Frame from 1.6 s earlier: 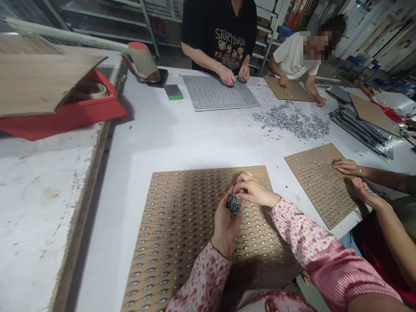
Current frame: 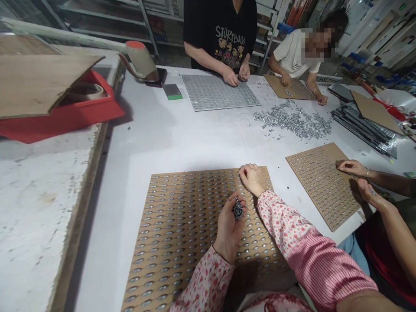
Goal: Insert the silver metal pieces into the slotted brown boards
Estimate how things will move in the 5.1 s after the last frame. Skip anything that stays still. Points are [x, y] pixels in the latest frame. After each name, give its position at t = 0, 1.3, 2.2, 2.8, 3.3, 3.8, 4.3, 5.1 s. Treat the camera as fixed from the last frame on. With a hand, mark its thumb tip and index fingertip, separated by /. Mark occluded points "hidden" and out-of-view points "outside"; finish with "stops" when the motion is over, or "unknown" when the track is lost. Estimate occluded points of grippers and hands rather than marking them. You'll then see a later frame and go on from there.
right hand: [240, 171]/[240, 175] [239, 166]/[240, 167] [237, 182]/[236, 182] [245, 192]/[245, 193] [248, 175]/[248, 179] [245, 180]/[245, 182] [246, 179]/[248, 180] [248, 174]/[248, 175]

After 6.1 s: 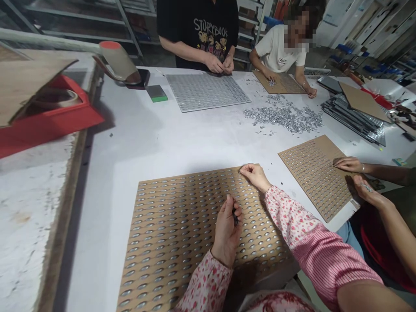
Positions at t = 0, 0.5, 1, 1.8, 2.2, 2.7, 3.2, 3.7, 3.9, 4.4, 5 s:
handful of silver metal pieces: [235, 215] [235, 214] [234, 210] [235, 214] [235, 213] [239, 214] [239, 216] [239, 215] [239, 215] [239, 215] [243, 219]
left hand: [232, 195]/[235, 201] [235, 198]/[232, 196] [233, 198]/[232, 193] [237, 197]/[234, 197] [236, 196]/[236, 196] [241, 200]/[241, 198] [241, 199]/[242, 194] [241, 198]/[241, 198] [240, 197]/[241, 198] [240, 198]/[240, 199] [244, 198]/[246, 205]
right hand: [240, 170]/[241, 173] [239, 171]/[240, 173] [239, 175]/[241, 178] [237, 168]/[238, 169] [237, 190]/[236, 187] [252, 175]/[252, 176] [248, 176]/[247, 178] [247, 186]/[247, 187] [250, 171]/[250, 173] [246, 173]/[246, 175] [245, 200]/[245, 200]

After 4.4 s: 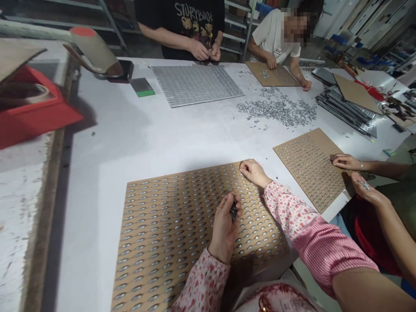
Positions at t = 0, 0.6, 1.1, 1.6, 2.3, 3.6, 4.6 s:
left hand: [235, 195]/[234, 196] [239, 195]/[241, 201] [241, 195]/[245, 205] [244, 197]/[244, 196] stops
right hand: [241, 169]/[241, 171] [240, 196]/[240, 197] [242, 202]/[241, 199] [251, 173]/[252, 175] [245, 186]/[244, 186] [258, 169]/[258, 170] [255, 169]/[255, 170]

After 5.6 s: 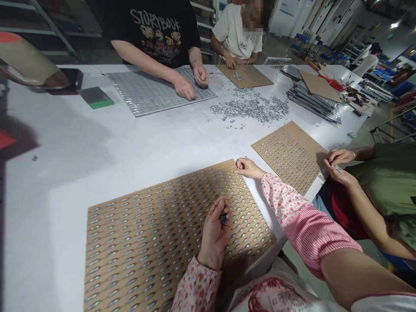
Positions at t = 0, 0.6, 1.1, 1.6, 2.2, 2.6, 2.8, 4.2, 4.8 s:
handful of silver metal pieces: [223, 218] [223, 218] [225, 220] [218, 216] [221, 218] [216, 216] [213, 215] [219, 217] [217, 214]
right hand: [233, 172]/[240, 169] [236, 175]/[241, 170] [227, 202]/[227, 200] [227, 168]/[230, 170] [218, 203]/[216, 200] [218, 193]/[217, 191] [230, 167]/[230, 168] [218, 199]/[219, 198] [219, 169]/[221, 171]

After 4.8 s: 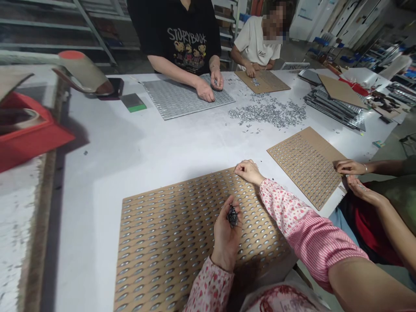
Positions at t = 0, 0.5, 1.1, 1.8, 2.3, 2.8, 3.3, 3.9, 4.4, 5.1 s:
right hand: [235, 171]/[236, 173] [235, 192]/[234, 191] [242, 165]/[241, 168] [235, 187]/[234, 187] [235, 204]/[236, 202] [248, 165]/[247, 165] [246, 166]/[247, 167] [246, 165]/[249, 167] [231, 198]/[232, 196] [234, 168]/[233, 170]

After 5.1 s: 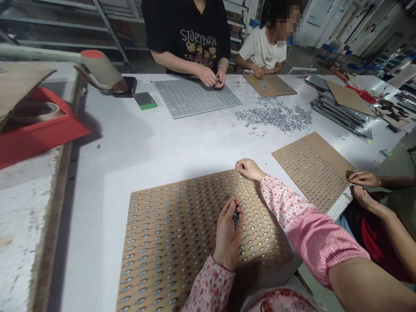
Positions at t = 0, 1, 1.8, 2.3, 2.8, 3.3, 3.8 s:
right hand: [238, 169]/[237, 171] [244, 165]/[245, 169] [244, 167]/[245, 167] [239, 194]/[239, 193] [251, 165]/[251, 168] [251, 164]/[251, 166] [238, 168]/[241, 168]

